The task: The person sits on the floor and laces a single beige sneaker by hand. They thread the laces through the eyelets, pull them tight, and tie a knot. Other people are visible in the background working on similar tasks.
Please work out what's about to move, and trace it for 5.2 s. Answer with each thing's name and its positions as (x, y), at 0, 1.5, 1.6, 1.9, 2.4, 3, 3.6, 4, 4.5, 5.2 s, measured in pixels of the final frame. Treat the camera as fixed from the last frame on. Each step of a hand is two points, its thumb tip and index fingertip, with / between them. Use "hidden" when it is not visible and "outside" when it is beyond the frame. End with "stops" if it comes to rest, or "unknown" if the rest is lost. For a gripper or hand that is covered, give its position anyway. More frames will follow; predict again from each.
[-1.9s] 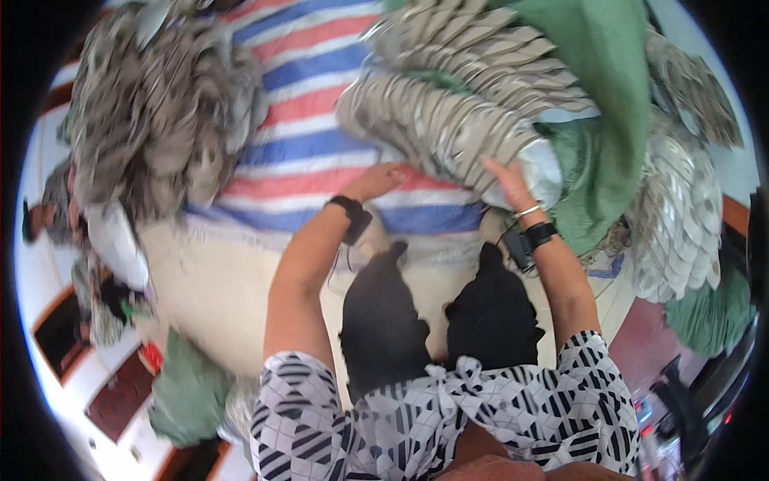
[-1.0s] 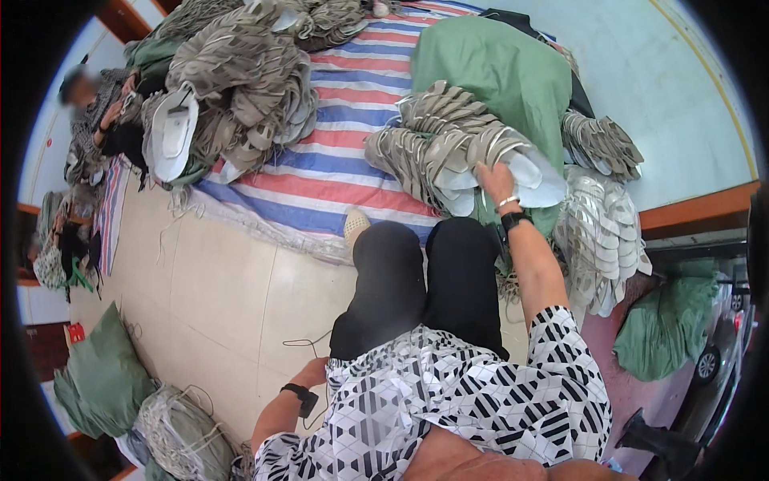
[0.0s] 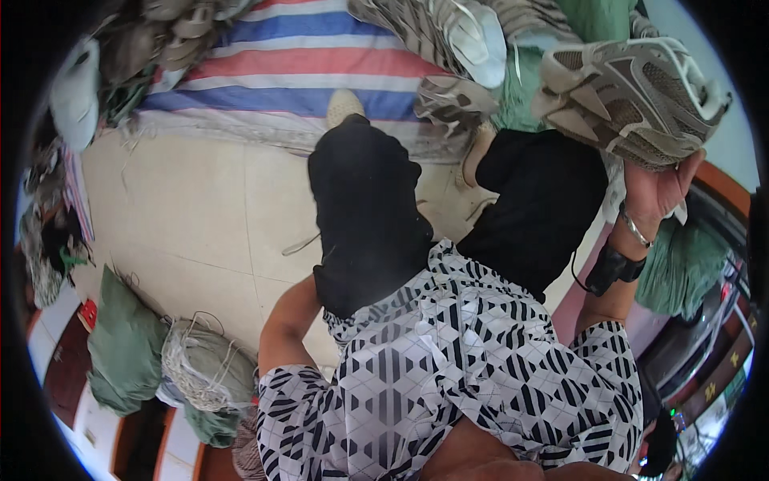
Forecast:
stack of beige sneaker uppers: (631, 102) (688, 172) (680, 181) (452, 274) (379, 140) (329, 96) (314, 107) (339, 121) (352, 83) (361, 133)
low beige stool: hidden hidden hidden hidden hidden (466, 229) (466, 229) (459, 243) (450, 278) (437, 231)
left hand: (360, 248)/(356, 240) (298, 254)/(287, 243) (297, 231)/(286, 216) (311, 232)/(356, 160) (309, 153)/(337, 113) (280, 97)/(281, 80) (275, 124)/(253, 91) (319, 106)/(285, 100) (355, 17)/(317, 48) (349, 121)/(303, 100)
right hand: (701, 166)/(686, 115) (713, 267)/(721, 231) (710, 275)/(719, 241) (616, 255)/(576, 282) (584, 257)/(574, 247) (492, 207)/(493, 191) (489, 228)/(487, 225) (468, 230)/(472, 232) (474, 252)/(467, 257) (506, 268)/(498, 281)

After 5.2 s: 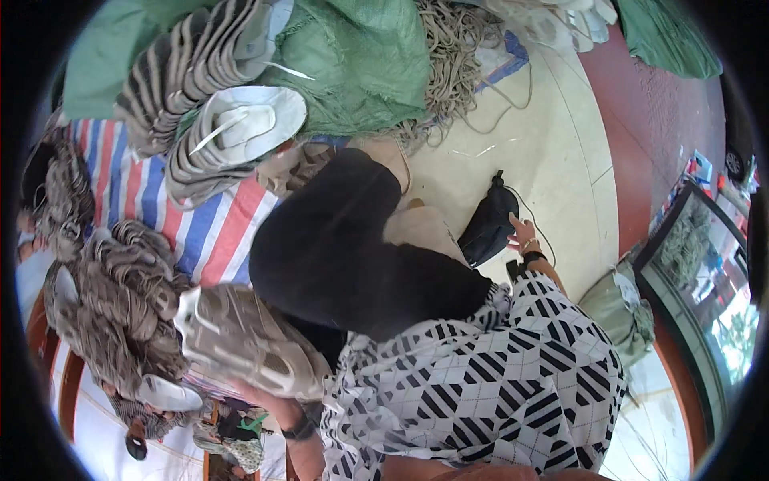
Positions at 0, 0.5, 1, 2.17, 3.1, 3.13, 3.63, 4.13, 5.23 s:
stack of beige sneaker uppers: (250, 343) (242, 337) (252, 318) (262, 359) (278, 337) (280, 337) (276, 340) (279, 360) (274, 359)
black pouch: (489, 225) (483, 210) (478, 190) hidden hidden hidden hidden hidden hidden
left hand: (230, 379)/(222, 360) (212, 361)/(211, 333) (208, 322)/(207, 301) (207, 341)/(200, 310) (239, 314)/(209, 304) (241, 315)/(211, 302) (235, 309)/(204, 305) (264, 337)/(245, 332) (318, 358)/(294, 338)
right hand: (508, 211)/(519, 219) (493, 213)/(496, 218) (486, 218)/(486, 214) (218, 324)/(198, 302) (255, 287)/(232, 260) (256, 290)/(233, 262) (256, 294)/(232, 271) (259, 294)/(241, 294) (248, 318)/(208, 285)

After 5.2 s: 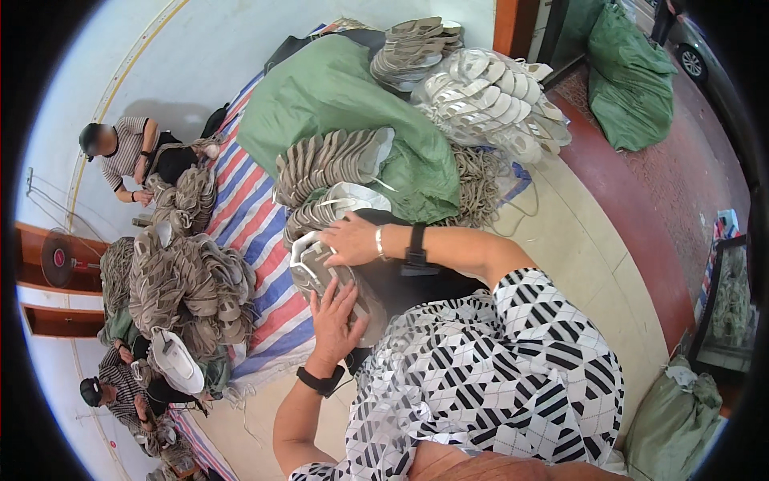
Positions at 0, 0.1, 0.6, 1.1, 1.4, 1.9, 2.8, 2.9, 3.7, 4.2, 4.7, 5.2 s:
bunch of beige shoelaces: hidden hidden hidden hidden hidden (473, 193) (475, 149) (480, 134) (440, 96) (284, 190) (287, 251) (385, 328)
left hand: (364, 317)/(354, 290) (347, 311)/(337, 285) (322, 268)/(294, 254) (323, 275)/(292, 262) unknown
right hand: (332, 264)/(319, 235) (333, 264)/(322, 244) (358, 430)/(357, 462) (408, 207)/(392, 210) (419, 198)/(421, 194) (449, 191)/(450, 195) (492, 96)/(495, 100) (489, 74)/(488, 79) outside/(387, 9) (298, 157)/(326, 159) (471, 56)/(485, 68) (502, 187)/(510, 188)

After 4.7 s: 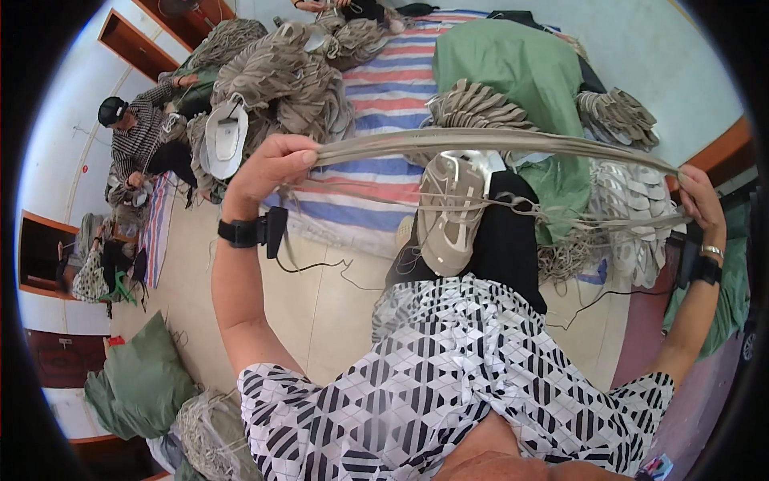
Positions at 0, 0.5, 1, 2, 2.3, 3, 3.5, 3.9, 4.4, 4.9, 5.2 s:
bunch of beige shoelaces: (487, 142) (458, 269) (458, 277) stops
single beige shoelace: hidden hidden hidden (513, 219) (499, 229) (497, 229) (482, 238) (487, 225) (487, 178) (473, 178) (471, 178)
left hand: (313, 155)/(322, 159) (304, 265)/(304, 265) (343, 267)/(344, 251) (477, 230)/(476, 241) (469, 235)/(467, 240) (466, 233)/(464, 239) (479, 243)/(473, 247) (471, 226)/(473, 215) (475, 169)/(451, 151) (462, 161)/(447, 148) (454, 161)/(443, 149)
right hand: (678, 172)/(677, 186) (610, 262)/(613, 268) (551, 244)/(549, 234) (579, 221)/(575, 230) (554, 213)/(551, 191) (530, 229)/(523, 219) (484, 245)/(475, 239) (492, 224)/(493, 228) (493, 176)/(492, 178) (484, 183)/(487, 180) (478, 180)/(483, 177)

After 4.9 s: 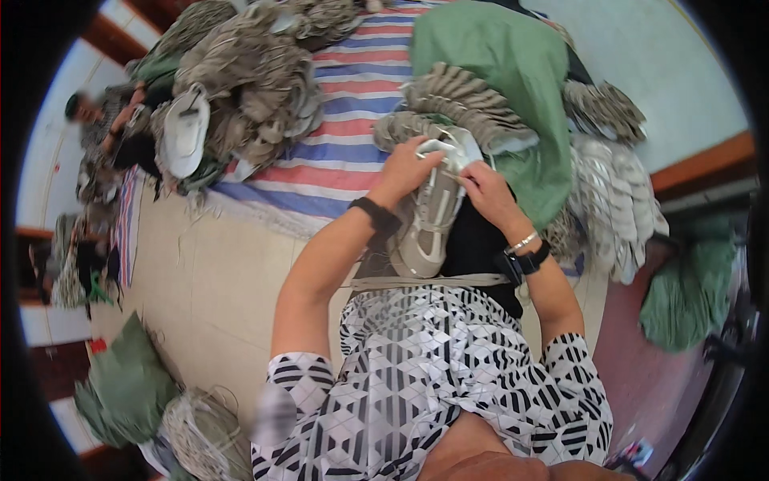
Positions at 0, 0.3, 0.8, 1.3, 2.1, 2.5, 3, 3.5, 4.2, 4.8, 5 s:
single beige shoelace: (452, 176) (449, 174) (460, 177) (456, 180) (453, 181) (451, 180) (455, 178) (454, 179) (464, 177) (470, 183) (478, 183)
left hand: (441, 156)/(425, 139) (432, 155)/(421, 140) (441, 151)/(433, 143) (380, 91)/(348, 73) (383, 191)/(382, 182) (390, 196)/(408, 164) unknown
right hand: (463, 181)/(466, 178) (458, 177)/(463, 174) (467, 175)/(469, 178) (466, 183)/(469, 185) (467, 180)/(468, 181) (461, 180)/(463, 182) (462, 182)/(465, 184) (463, 180)/(465, 182) (467, 175)/(469, 179) (459, 169)/(461, 172) (471, 166)/(473, 168)

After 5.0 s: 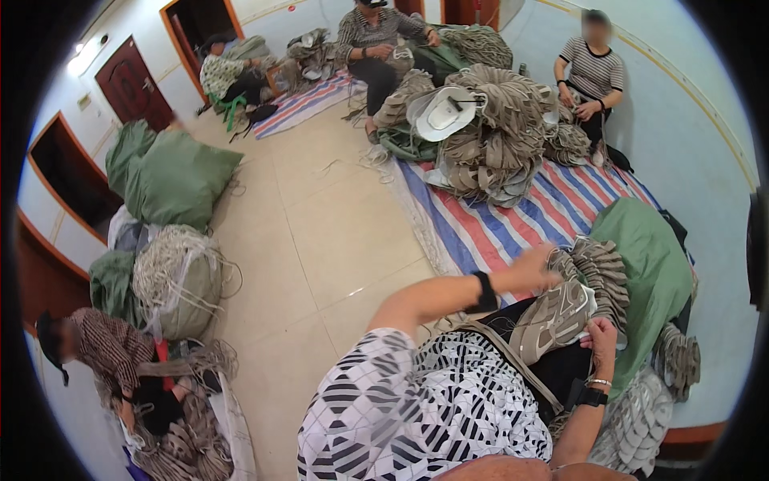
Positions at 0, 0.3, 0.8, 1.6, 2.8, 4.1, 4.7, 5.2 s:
single beige shoelace: (583, 331) hidden hidden hidden (577, 322) (549, 343) (546, 341) (554, 346)
left hand: (547, 277)/(545, 238) (557, 343)/(579, 302) (553, 339)/(580, 299) (553, 342)/(579, 302) (562, 318)/(580, 286) (547, 330)/(569, 292) (541, 333)/(567, 296) (546, 338)/(568, 296)
right hand: (588, 316)/(587, 319) (589, 314)/(588, 318) (592, 312)/(590, 316) (591, 312)/(589, 316) (581, 328)/(581, 328) (556, 350)/(557, 349) (551, 343)/(548, 347) (559, 349)/(561, 348)

